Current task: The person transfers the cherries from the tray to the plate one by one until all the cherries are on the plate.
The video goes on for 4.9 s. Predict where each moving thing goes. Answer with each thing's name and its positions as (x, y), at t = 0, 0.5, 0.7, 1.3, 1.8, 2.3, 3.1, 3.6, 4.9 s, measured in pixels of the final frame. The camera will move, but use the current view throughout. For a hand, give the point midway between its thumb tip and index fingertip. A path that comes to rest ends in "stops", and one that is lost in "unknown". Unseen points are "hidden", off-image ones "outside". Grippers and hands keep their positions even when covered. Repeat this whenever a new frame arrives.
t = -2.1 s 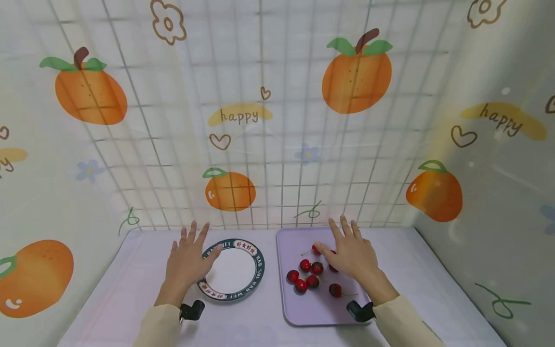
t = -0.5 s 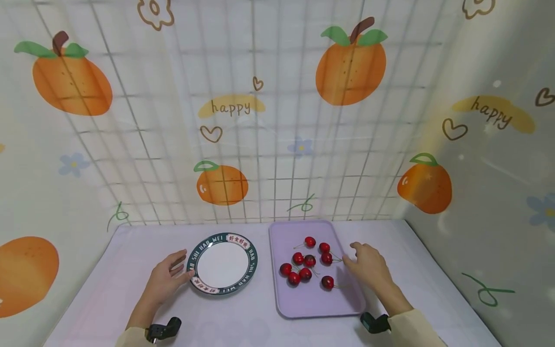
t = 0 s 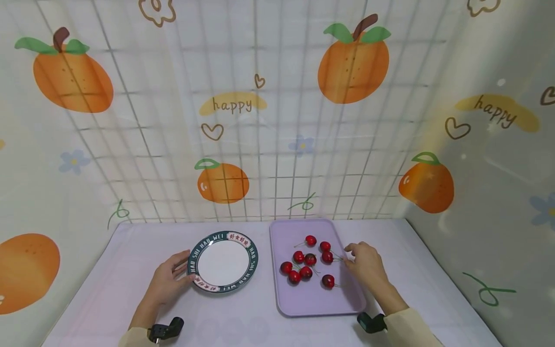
pair of red cherries: (326, 253) (326, 253) (326, 253) (326, 251) (329, 252) (327, 251) (327, 235) (315, 229) (265, 231)
right hand: (361, 252) (356, 254) (355, 254) (353, 257) (352, 253) (348, 242) (346, 226) (335, 220) (285, 221)

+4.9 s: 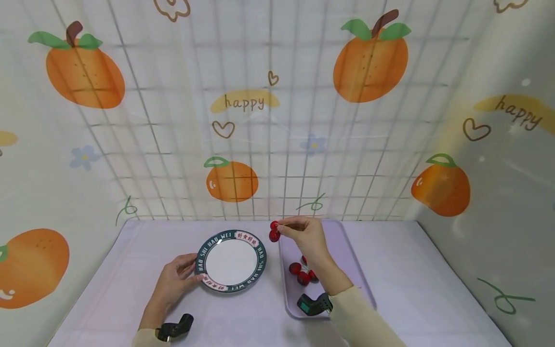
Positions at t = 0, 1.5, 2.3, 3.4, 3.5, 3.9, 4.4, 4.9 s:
pair of red cherries: (275, 231) (249, 255) (251, 257) (237, 260) stops
right hand: (296, 222) (270, 243) (276, 248) (309, 238) (314, 237) (335, 238) (352, 250) (363, 264)

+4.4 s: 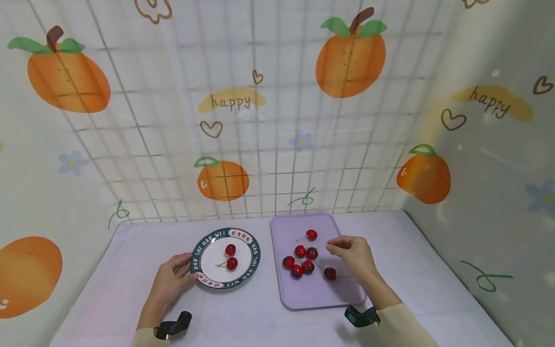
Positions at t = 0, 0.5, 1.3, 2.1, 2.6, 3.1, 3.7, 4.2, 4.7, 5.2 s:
red cherry: (330, 274) (330, 274) (330, 274) (330, 274) (339, 263) (343, 265) (337, 250) (322, 240) (304, 236) (284, 237)
right hand: (342, 241) (353, 253) (357, 266) (361, 274) (363, 263) (365, 252) (360, 235) (345, 225) (327, 221) (306, 222)

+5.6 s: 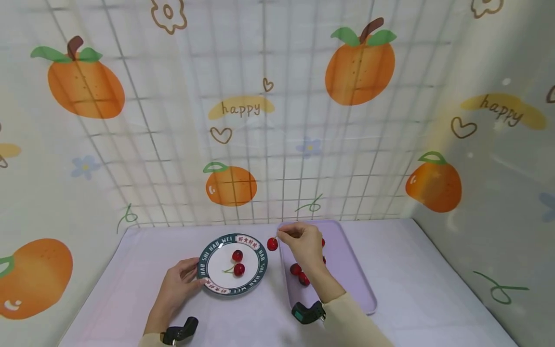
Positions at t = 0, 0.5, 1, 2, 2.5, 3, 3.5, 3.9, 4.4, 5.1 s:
red cherry: (272, 244) (255, 252) (251, 267) stops
right hand: (296, 229) (278, 236) (272, 249) (274, 260) (280, 256) (300, 246) (322, 245) (339, 248) (346, 258) (345, 267)

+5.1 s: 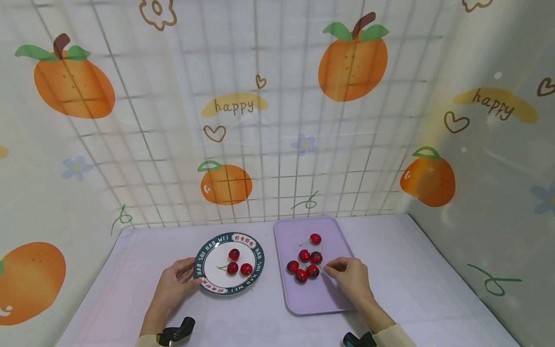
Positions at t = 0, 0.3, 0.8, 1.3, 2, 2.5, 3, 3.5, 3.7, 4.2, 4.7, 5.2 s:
dark red cherry: (317, 257) (317, 257) (316, 258) (317, 257) (330, 265) (323, 254) (308, 249) (288, 247) (280, 249) (260, 256) (245, 265) (242, 275)
right hand: (341, 263) (340, 265) (341, 266) (343, 261) (345, 249) (340, 238) (325, 233) (306, 232) (298, 232) (278, 239) (263, 250) (258, 258)

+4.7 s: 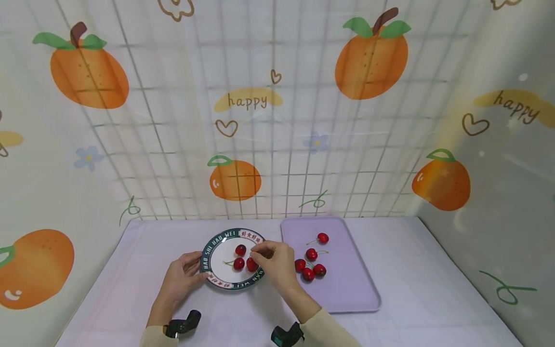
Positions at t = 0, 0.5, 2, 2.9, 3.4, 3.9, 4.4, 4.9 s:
dark red cherry: (252, 262) (248, 271) (234, 275) stops
right hand: (271, 248) (266, 255) (268, 255) (303, 238) (330, 234) (342, 239) (345, 244) (343, 247)

